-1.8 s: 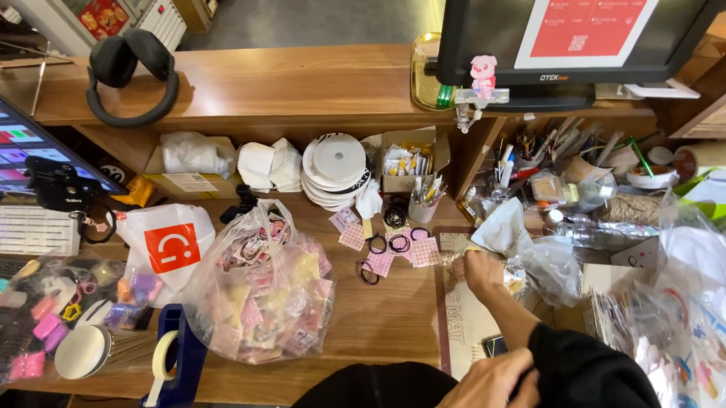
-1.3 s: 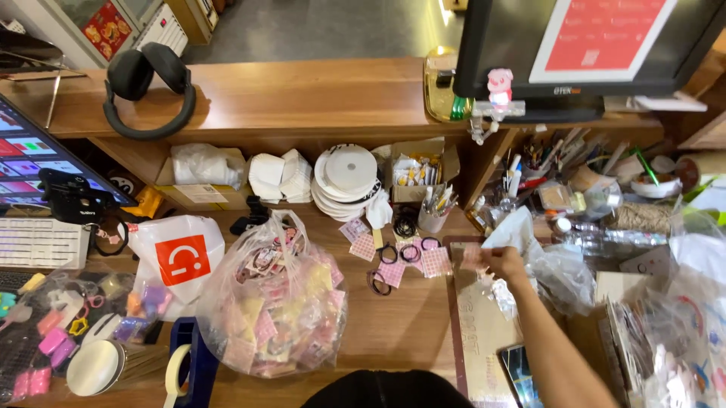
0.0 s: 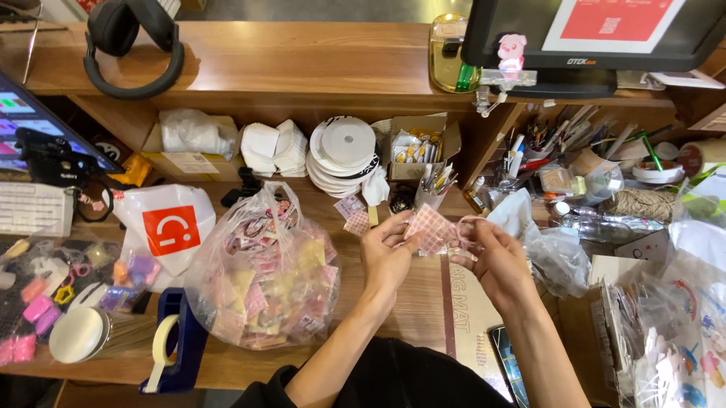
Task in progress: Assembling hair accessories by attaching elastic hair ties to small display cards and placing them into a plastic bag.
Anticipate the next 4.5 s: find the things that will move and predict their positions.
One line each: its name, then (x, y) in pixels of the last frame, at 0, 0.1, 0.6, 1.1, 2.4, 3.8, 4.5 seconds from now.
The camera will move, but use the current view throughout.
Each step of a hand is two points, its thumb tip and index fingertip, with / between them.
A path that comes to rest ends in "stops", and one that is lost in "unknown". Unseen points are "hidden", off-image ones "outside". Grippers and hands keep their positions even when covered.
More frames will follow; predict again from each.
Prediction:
peach gingham pouch: (429, 229) (429, 230) (419, 223) (424, 226) (426, 230) (407, 214) (416, 217)
light pink hair tie: (471, 231) (469, 231) (472, 215) (457, 220) (451, 227) (450, 209) (447, 203)
left hand: (426, 238)/(411, 212) (428, 235)/(417, 217) (430, 232)/(415, 214) (434, 232)/(435, 221) (433, 241)/(435, 220) (423, 219)/(422, 211) (435, 224)/(420, 197)
right hand: (479, 220)/(466, 221) (473, 221)/(462, 222) (455, 228)/(462, 213) (441, 228)/(444, 218) (440, 234)/(440, 221) (431, 212)/(435, 205) (434, 206)/(435, 202)

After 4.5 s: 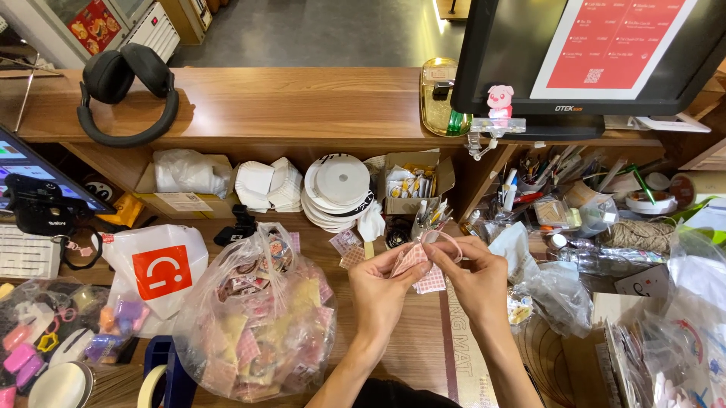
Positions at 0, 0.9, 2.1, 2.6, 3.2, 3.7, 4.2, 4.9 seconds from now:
peach gingham pouch: (412, 262) (413, 260) (399, 232) (390, 228) (405, 229) (414, 236) (418, 241) (418, 243)
left hand: (431, 270)/(415, 241) (442, 276)/(428, 247) (395, 244)/(386, 232) (388, 242)/(383, 226) (413, 249)/(390, 220) (411, 246)/(410, 231) (414, 250)/(412, 232) (415, 250)/(412, 232)
right hand: (430, 251)/(430, 245) (428, 257)/(425, 263) (571, 197)/(564, 155) unknown

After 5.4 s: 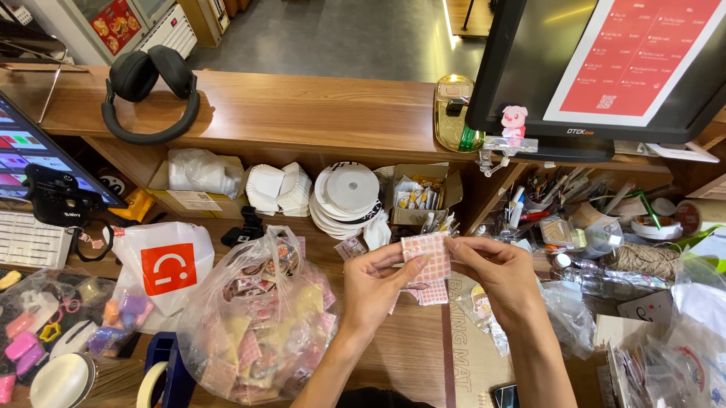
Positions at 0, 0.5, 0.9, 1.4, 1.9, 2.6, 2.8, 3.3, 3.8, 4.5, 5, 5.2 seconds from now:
large clear plastic bag of packets: (258, 321) (258, 321) (258, 321) (258, 321) (261, 319) (275, 303) (270, 316) (243, 325) (295, 298) (301, 323) (276, 318) (278, 317)
peach gingham pouch: (425, 257) (424, 257) (409, 264) (331, 283) hidden hidden hidden hidden hidden hidden hidden hidden
small pink packet: hidden hidden hidden hidden hidden (290, 231) (290, 231) (283, 235) (363, 179) hidden hidden hidden
left hand: (432, 263)/(420, 243) (416, 249)/(414, 247) (421, 255)/(409, 245) (311, 284)/(311, 266) (183, 300)/(190, 291) (282, 267)/(280, 253) (248, 290)/(258, 289) (216, 336)/(214, 345) (274, 313)/(279, 307) (275, 318)/(287, 307) (235, 289)/(261, 242) (273, 298)/(302, 255)
right hand: (448, 244)/(448, 240) (442, 242)/(447, 236) (424, 257)/(426, 251) (346, 272)/(345, 272) (238, 281)/(249, 274) (420, 297)/(419, 301) (404, 304)/(403, 305) (299, 277)/(292, 256) (395, 238)/(396, 232) (312, 291)/(302, 287) (381, 317)/(386, 301) (393, 315)/(392, 304)

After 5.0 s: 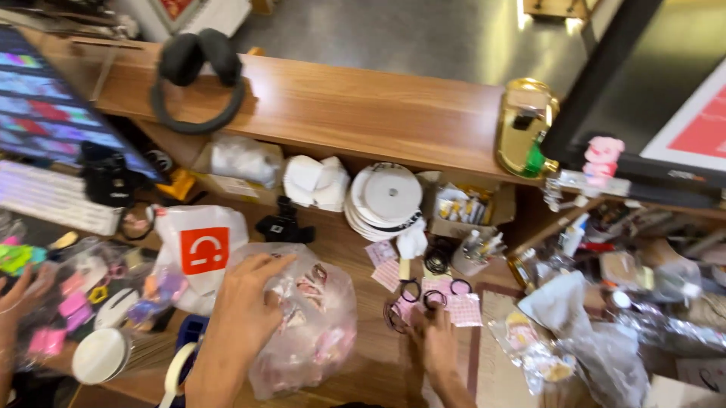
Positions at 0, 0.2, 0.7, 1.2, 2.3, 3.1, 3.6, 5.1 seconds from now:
large clear plastic bag of packets: (301, 321) (303, 319) (286, 319) stops
pink gingham pouch: (408, 314) (412, 313) (440, 281) (430, 317) (435, 317) (398, 286) (367, 266) (409, 343)
dark brown hair tie: hidden hidden (438, 330) (438, 330) (438, 330) (438, 330) (413, 297) (451, 342)
left hand: (263, 300)/(293, 254) (299, 313)/(332, 270) (420, 288)/(412, 264) (425, 297)/(426, 272) (446, 321)/(438, 267) (415, 292)/(397, 256) (386, 278)/(378, 266) (442, 344)/(436, 307)
right hand: (405, 328)/(412, 312) (418, 330)/(418, 319) (455, 294)/(456, 287) (429, 314)/(424, 285) (444, 317)/(447, 296) (432, 291)/(427, 281) (419, 312)/(423, 309) (429, 347)/(427, 323)

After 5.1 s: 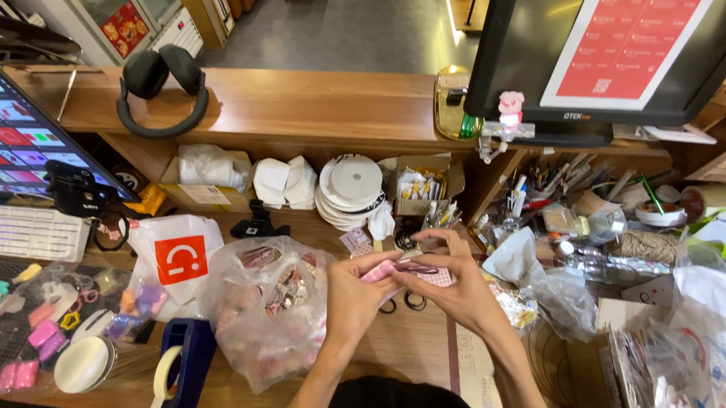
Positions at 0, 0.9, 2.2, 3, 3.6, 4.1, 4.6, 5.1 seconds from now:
pink gingham pouch: (380, 272) (431, 261) (427, 256) (427, 243) stops
left hand: (411, 280)/(403, 253) (437, 266)/(426, 239) (431, 252)/(430, 238) (436, 256)/(430, 229) (433, 252)/(430, 228) (430, 249)/(430, 229) (432, 252)/(429, 224) (417, 232)/(420, 222)
right hand: (399, 280)/(396, 265) (437, 252)/(437, 258) (448, 242)/(453, 212) (449, 236)/(448, 230) (454, 233)/(452, 229) stops

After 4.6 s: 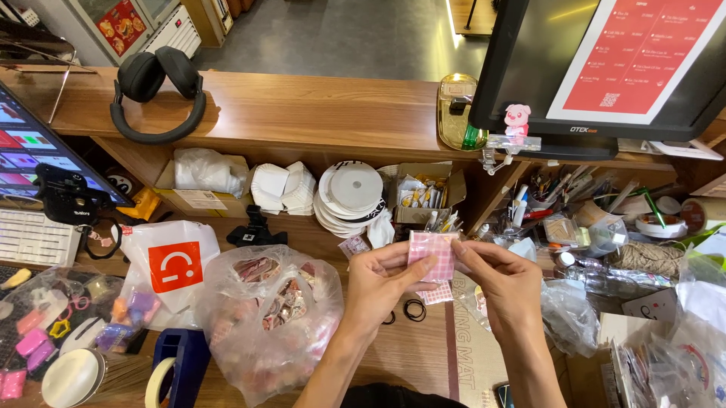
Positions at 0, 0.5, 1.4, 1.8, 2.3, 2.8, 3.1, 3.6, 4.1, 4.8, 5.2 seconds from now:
pink gingham pouch: (432, 256) (429, 257) (372, 277) hidden hidden hidden hidden hidden hidden hidden hidden
peach gingham pouch: (437, 294) (437, 294) (437, 294) (437, 294) (437, 294) (430, 288) (445, 282) (407, 283) (401, 286) (420, 276) (410, 274)
left hand: (434, 268)/(430, 239) (418, 248)/(421, 236) (367, 260)/(371, 250) (287, 309)/(289, 289) (294, 330)/(299, 311) (379, 337)/(382, 323) (393, 311)/(391, 300) (402, 288)/(395, 281) (408, 287)/(405, 278) (433, 287)/(420, 263) (415, 282)/(410, 264)
right hand: (458, 248)/(459, 243) (456, 249)/(457, 241) (390, 267)/(388, 266) (344, 278)/(337, 273) (309, 315)/(300, 315) (431, 294)/(449, 290) (429, 286)/(455, 301) (421, 272)/(433, 259) (407, 293)/(409, 272) (428, 288)/(428, 271) (419, 290)/(417, 268)

